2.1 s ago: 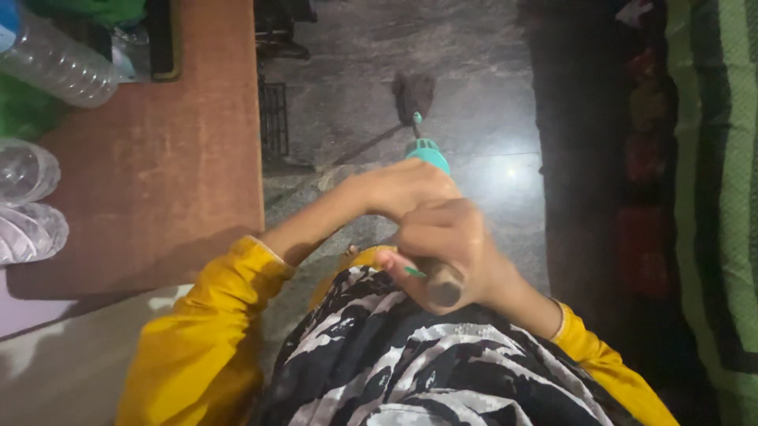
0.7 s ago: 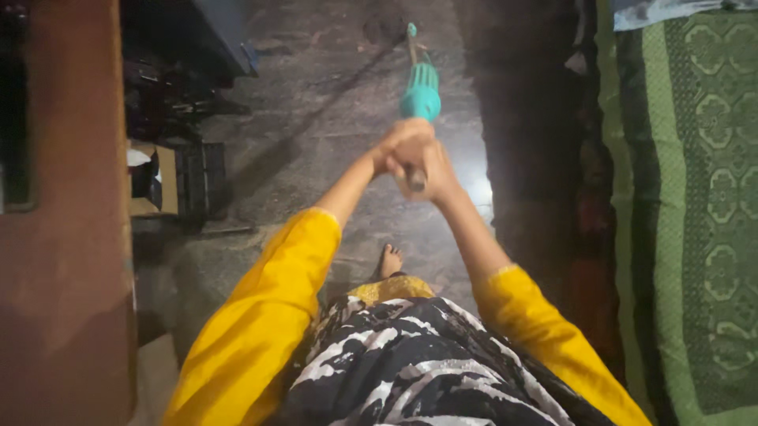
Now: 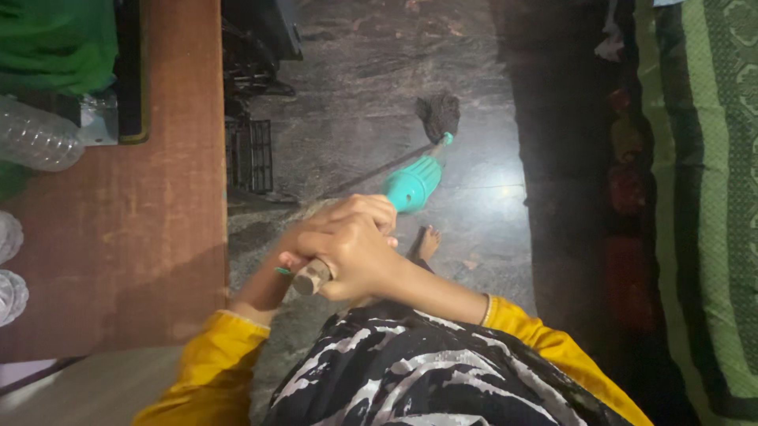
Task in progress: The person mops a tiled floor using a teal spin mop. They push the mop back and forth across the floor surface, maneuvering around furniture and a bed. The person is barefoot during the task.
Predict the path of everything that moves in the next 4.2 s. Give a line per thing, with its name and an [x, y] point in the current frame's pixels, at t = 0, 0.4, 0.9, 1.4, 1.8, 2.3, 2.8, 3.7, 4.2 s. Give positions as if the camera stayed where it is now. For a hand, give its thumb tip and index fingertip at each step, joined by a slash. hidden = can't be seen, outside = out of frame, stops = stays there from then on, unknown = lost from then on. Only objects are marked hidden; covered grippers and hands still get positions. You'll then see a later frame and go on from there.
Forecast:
mop with teal wringer: [411, 187] [462, 140] [576, 41] [566, 75] [503, 153] [487, 149] [592, 42] [620, 36] [527, 101]
left hand: [378, 255]/[381, 228] [438, 202]/[436, 182] [557, 97]/[557, 93] [541, 134]/[546, 133] [484, 220]/[468, 202] [468, 206]/[461, 198] [558, 114]/[549, 109] [571, 100]/[574, 98] [477, 164]/[476, 153]
right hand: [288, 267]/[307, 258] [367, 218]/[387, 216] [543, 81]/[556, 89] [534, 120]/[542, 130] [418, 231]/[445, 240] [406, 205]/[430, 220] [527, 82]/[549, 101] [554, 82]/[565, 88] [413, 133]/[425, 147]

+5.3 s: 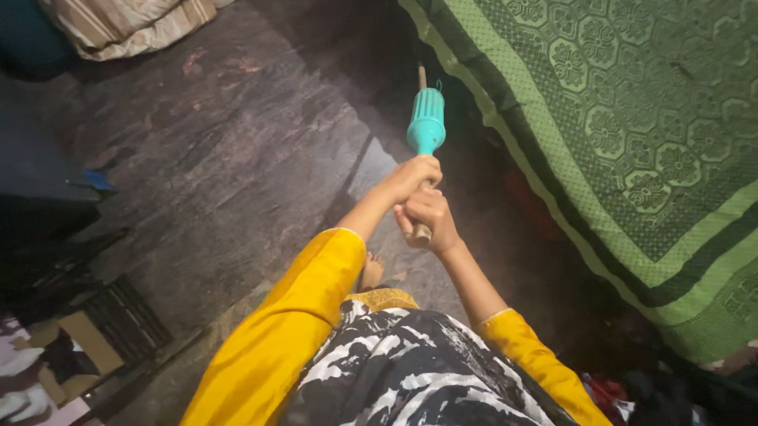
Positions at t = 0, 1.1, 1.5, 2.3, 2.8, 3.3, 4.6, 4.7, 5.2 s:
mop with teal wringer: [426, 127] outside [362, 292] [430, 242] outside [388, 397] outside outside outside
left hand: [432, 193]/[427, 186] outside [362, 329]/[359, 324] [432, 289]/[416, 283] outside [389, 421]/[372, 415] outside outside outside
right hand: [398, 209]/[412, 218] outside [287, 402]/[323, 413] [379, 342]/[403, 346] outside outside outside outside outside

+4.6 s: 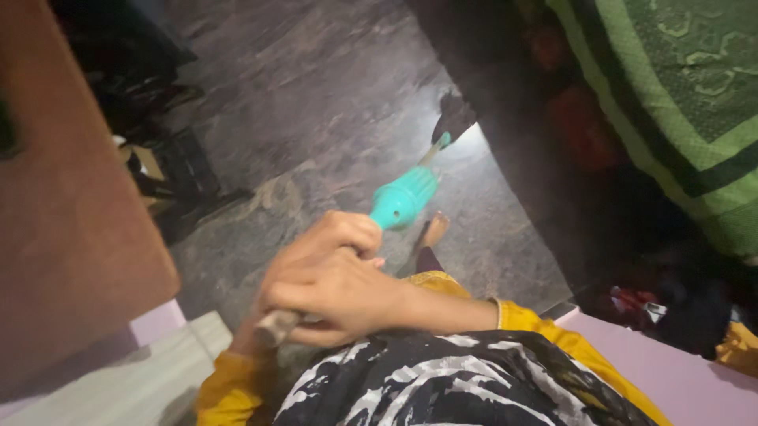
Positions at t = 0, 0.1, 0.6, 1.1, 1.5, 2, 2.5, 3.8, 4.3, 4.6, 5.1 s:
mop with teal wringer: [402, 200] [366, 238] [417, 198] [541, 120] [537, 148] [384, 339] [422, 295] [423, 293] [415, 366] [428, 269] [427, 104]
left hand: [362, 285]/[356, 259] [305, 329]/[303, 292] [389, 237]/[372, 232] [521, 178]/[513, 168] [524, 197]/[512, 186] [379, 388]/[366, 380] [449, 328]/[443, 324] [445, 327]/[447, 326] [491, 413]/[486, 402] [485, 322]/[488, 318] [472, 140]/[468, 139]
right hand: [282, 338]/[273, 313] [234, 378]/[235, 345] [272, 308]/[296, 272] [479, 194]/[499, 186] [478, 202]/[496, 210] outside outside [403, 425]/outside outside [482, 420]/[494, 402] [462, 149]/[470, 159]

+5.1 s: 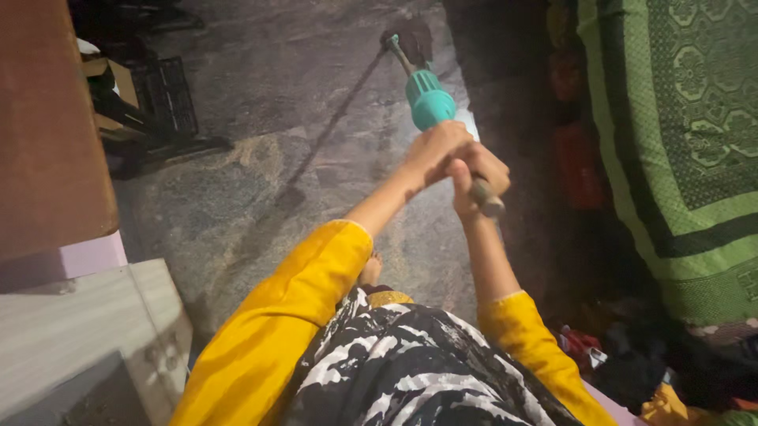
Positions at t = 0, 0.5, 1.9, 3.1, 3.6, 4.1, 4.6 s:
mop with teal wringer: [431, 103] [382, 231] [366, 122] [333, 355] [286, 195] [266, 181] [311, 398]
left hand: [467, 153]/[464, 151] [411, 282]/[409, 279] [436, 170]/[430, 170] [451, 419]/[443, 405] [369, 227]/[364, 222] [353, 221]/[343, 215] outside
right hand: [453, 160]/[459, 172] [363, 349]/[379, 340] [437, 184]/[429, 187] outside [375, 259]/[373, 261] [331, 247]/[336, 250] outside

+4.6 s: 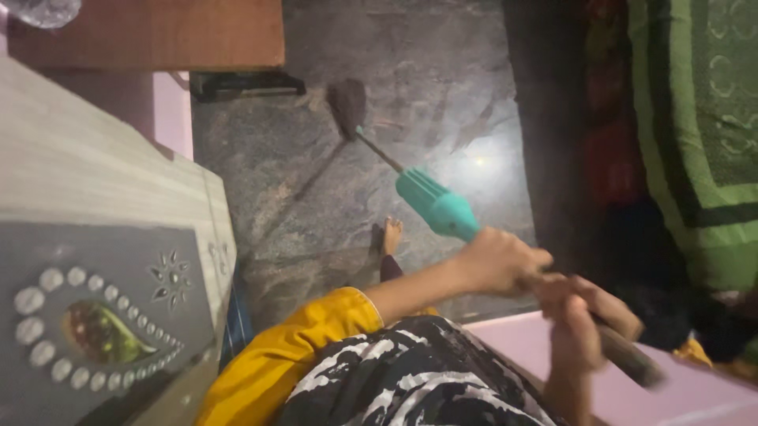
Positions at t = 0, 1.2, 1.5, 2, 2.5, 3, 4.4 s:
mop with teal wringer: [442, 208] [432, 115] [452, 137] [444, 297] [437, 319] [481, 185] [435, 338]
left hand: [534, 285]/[528, 270] [451, 184]/[454, 165] [462, 209]/[476, 194] [483, 381]/[488, 360] [472, 399]/[471, 380] [492, 247]/[487, 239] [416, 378]/[412, 367]
right hand: [577, 303]/[564, 317] [428, 212]/[438, 207] [454, 231]/[465, 234] outside outside [460, 284]/[475, 285] outside

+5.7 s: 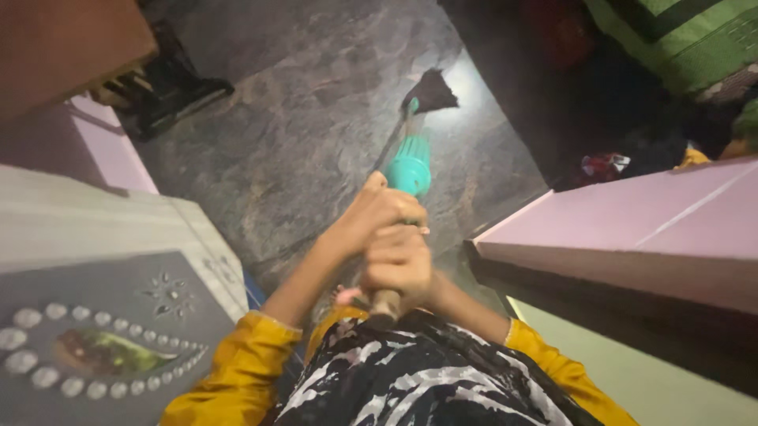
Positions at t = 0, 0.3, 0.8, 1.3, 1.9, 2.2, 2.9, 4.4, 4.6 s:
mop with teal wringer: [409, 170] [380, 221] [424, 135] outside [467, 100] [432, 185] [494, 106] [406, 156] [415, 142]
left hand: [416, 235]/[412, 234] [429, 276]/[420, 268] [485, 203]/[478, 197] [490, 62]/[483, 59] [509, 173]/[490, 170] [492, 279]/[475, 275] [542, 207]/[528, 197] [455, 265]/[452, 261] [459, 243]/[459, 244]
right hand: [342, 300]/[377, 286] [365, 391]/[394, 357] [480, 243]/[484, 239] [495, 49]/[504, 69] [480, 166]/[489, 187] [469, 295]/[469, 317] [570, 217]/[561, 223] [496, 313]/[490, 303] [504, 300]/[500, 289]

